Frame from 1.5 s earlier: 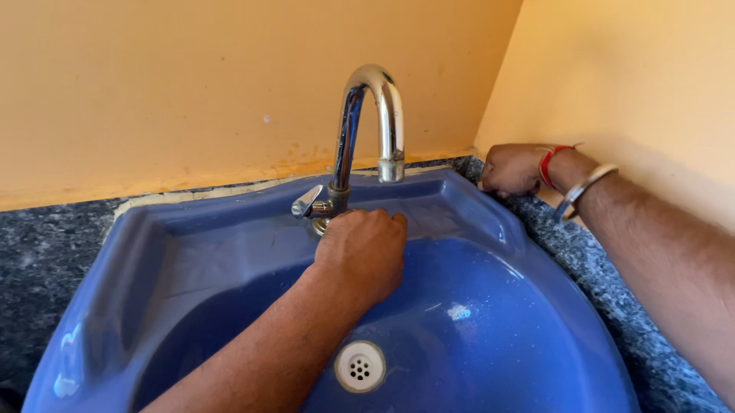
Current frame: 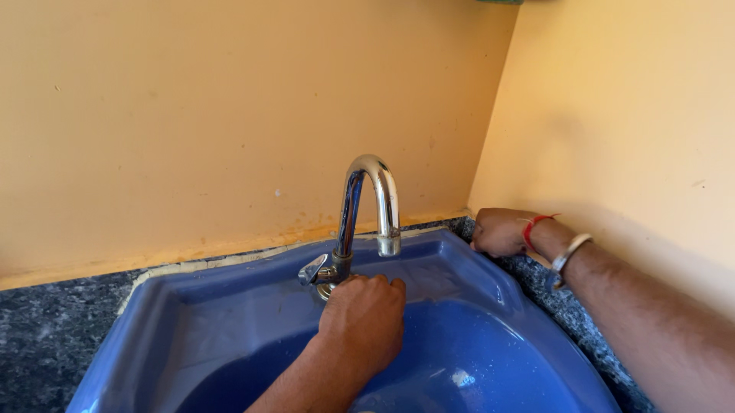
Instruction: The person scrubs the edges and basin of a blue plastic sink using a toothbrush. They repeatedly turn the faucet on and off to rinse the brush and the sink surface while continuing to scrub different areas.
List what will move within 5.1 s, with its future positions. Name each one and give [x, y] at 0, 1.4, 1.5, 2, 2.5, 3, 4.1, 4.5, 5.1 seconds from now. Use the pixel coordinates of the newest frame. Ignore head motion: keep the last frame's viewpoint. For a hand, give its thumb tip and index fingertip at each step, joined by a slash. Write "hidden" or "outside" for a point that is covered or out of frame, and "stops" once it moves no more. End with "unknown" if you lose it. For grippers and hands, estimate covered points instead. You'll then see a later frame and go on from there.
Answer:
black and green toothbrush: hidden [501, 266] [490, 254] [497, 256] [544, 300] [495, 260] [537, 301] [504, 273] [471, 250]
right hand: [470, 249]/[486, 258] [503, 275]/[499, 267] [497, 266]/[497, 260] [501, 266]/[497, 264] [556, 323]/[554, 306] [500, 272]/[499, 261] [552, 332]/[556, 329] [515, 295]/[536, 307] [482, 269]/[490, 272]

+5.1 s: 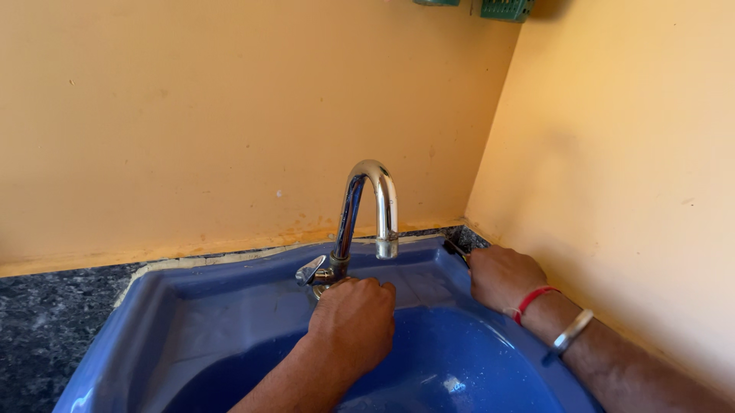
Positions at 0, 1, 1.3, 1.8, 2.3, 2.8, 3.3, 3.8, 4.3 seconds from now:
black and green toothbrush: [466, 257] [536, 338] [519, 310] [465, 261] [485, 277] [533, 338] [538, 326] [533, 320] [521, 314]
right hand: [476, 276]/[483, 279] [552, 373]/[584, 392] [532, 340]/[555, 356] [477, 281]/[485, 282] [504, 307]/[501, 305] [552, 373]/[580, 392] [550, 358]/[580, 384] [537, 345]/[542, 344] [523, 343]/[542, 357]

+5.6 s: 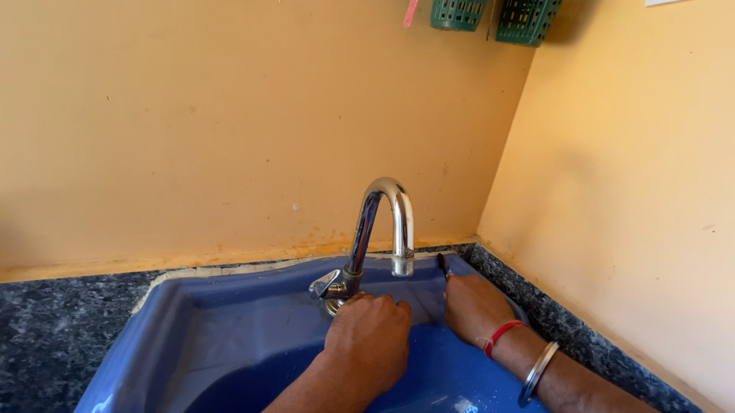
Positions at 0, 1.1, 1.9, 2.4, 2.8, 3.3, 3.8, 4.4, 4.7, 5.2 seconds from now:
black and green toothbrush: [448, 273] [451, 272] [396, 288] [413, 282] [456, 278] [415, 284] [374, 275] [451, 276] [456, 277] [398, 287]
left hand: [399, 346]/[391, 332] [388, 339]/[386, 332] [382, 335]/[377, 334] [386, 334]/[374, 336] [388, 330]/[374, 333] [386, 333]/[375, 333] [374, 345]/[373, 336] [381, 343]/[371, 339] [381, 345]/[371, 339] [373, 350]/[370, 345]
right hand: [447, 296]/[455, 297] [461, 300]/[461, 293] [410, 314]/[399, 292] [437, 318]/[419, 277] [467, 304]/[469, 289] [431, 313]/[422, 281] [392, 305]/[380, 274] [465, 298]/[459, 274] [465, 299]/[465, 293] [403, 308]/[421, 318]

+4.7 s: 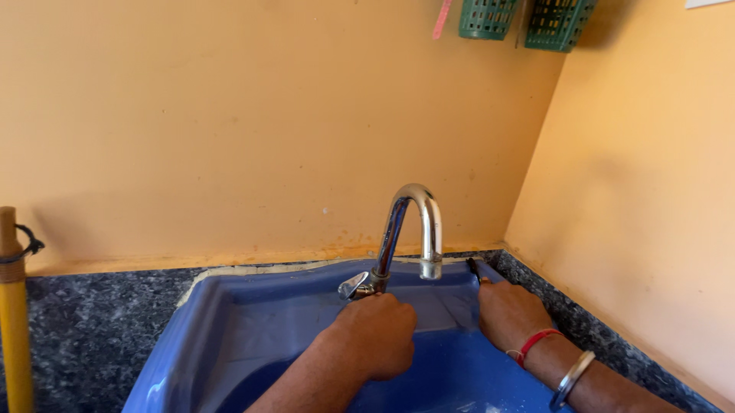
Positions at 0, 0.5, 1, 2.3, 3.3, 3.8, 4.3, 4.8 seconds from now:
black and green toothbrush: [480, 279] [420, 287] [391, 286] [394, 284] [402, 273] [396, 288] [436, 278] [437, 282]
left hand: [403, 343]/[393, 338] [396, 349]/[392, 344] [392, 343]/[394, 332] [401, 348]/[398, 345] [357, 257]/[364, 254] [323, 252]/[328, 254] [351, 273]/[362, 277] [353, 272]/[363, 275]
right hand: [489, 301]/[489, 295] [425, 308]/[443, 319] [401, 307]/[405, 311] [400, 295]/[396, 295] [415, 286]/[420, 285] [411, 293]/[406, 292] [443, 279]/[440, 277] [449, 283]/[448, 277]

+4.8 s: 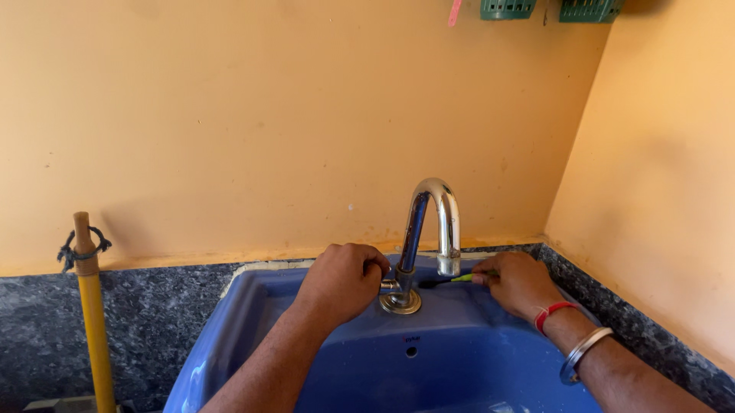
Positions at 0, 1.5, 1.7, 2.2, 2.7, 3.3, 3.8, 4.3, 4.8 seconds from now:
black and green toothbrush: [464, 278] [481, 259] [481, 280] [491, 268] [501, 263] [507, 268] [510, 276] [513, 276] [521, 262]
left hand: [372, 266]/[383, 269] [406, 278]/[413, 274] [429, 309]/[437, 303] [436, 341]/[441, 338] stops
right hand: [476, 279]/[476, 272] [489, 262]/[491, 258] [491, 279]/[490, 273] [497, 269]/[498, 265] [510, 264]/[509, 261] [515, 267]/[510, 269] [524, 277]/[517, 276] [525, 276]/[521, 270] [527, 262]/[532, 262]

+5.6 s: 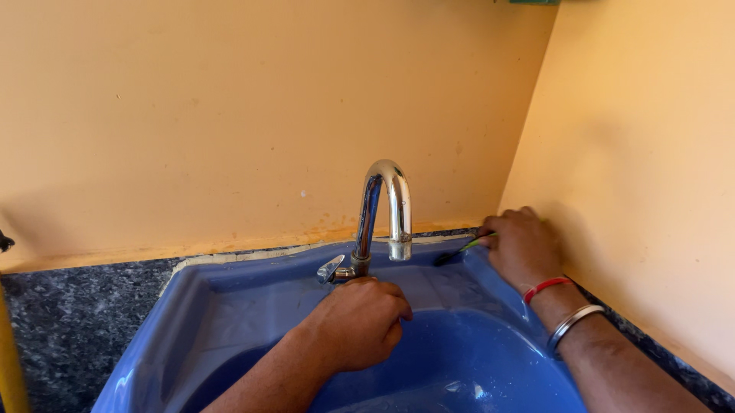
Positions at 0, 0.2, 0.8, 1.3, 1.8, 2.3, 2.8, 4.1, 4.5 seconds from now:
black and green toothbrush: [479, 241] [465, 239] [479, 235] [483, 240] [456, 249] [427, 275] [435, 271] [438, 301] [434, 305]
left hand: [390, 326]/[400, 322] [392, 325]/[402, 321] [392, 326]/[401, 323] [392, 326]/[403, 321] [393, 326]/[402, 323] [374, 296]/[389, 291] [367, 294]/[383, 293] [350, 264]/[360, 265] [353, 266]/[363, 268]
right hand: [480, 240]/[484, 237] [469, 239]/[467, 238] [489, 232]/[483, 230] [496, 241]/[489, 235] [464, 248]/[459, 247] [435, 277]/[438, 277] [444, 274]/[447, 273] [447, 306]/[464, 313] [448, 312]/[461, 318]

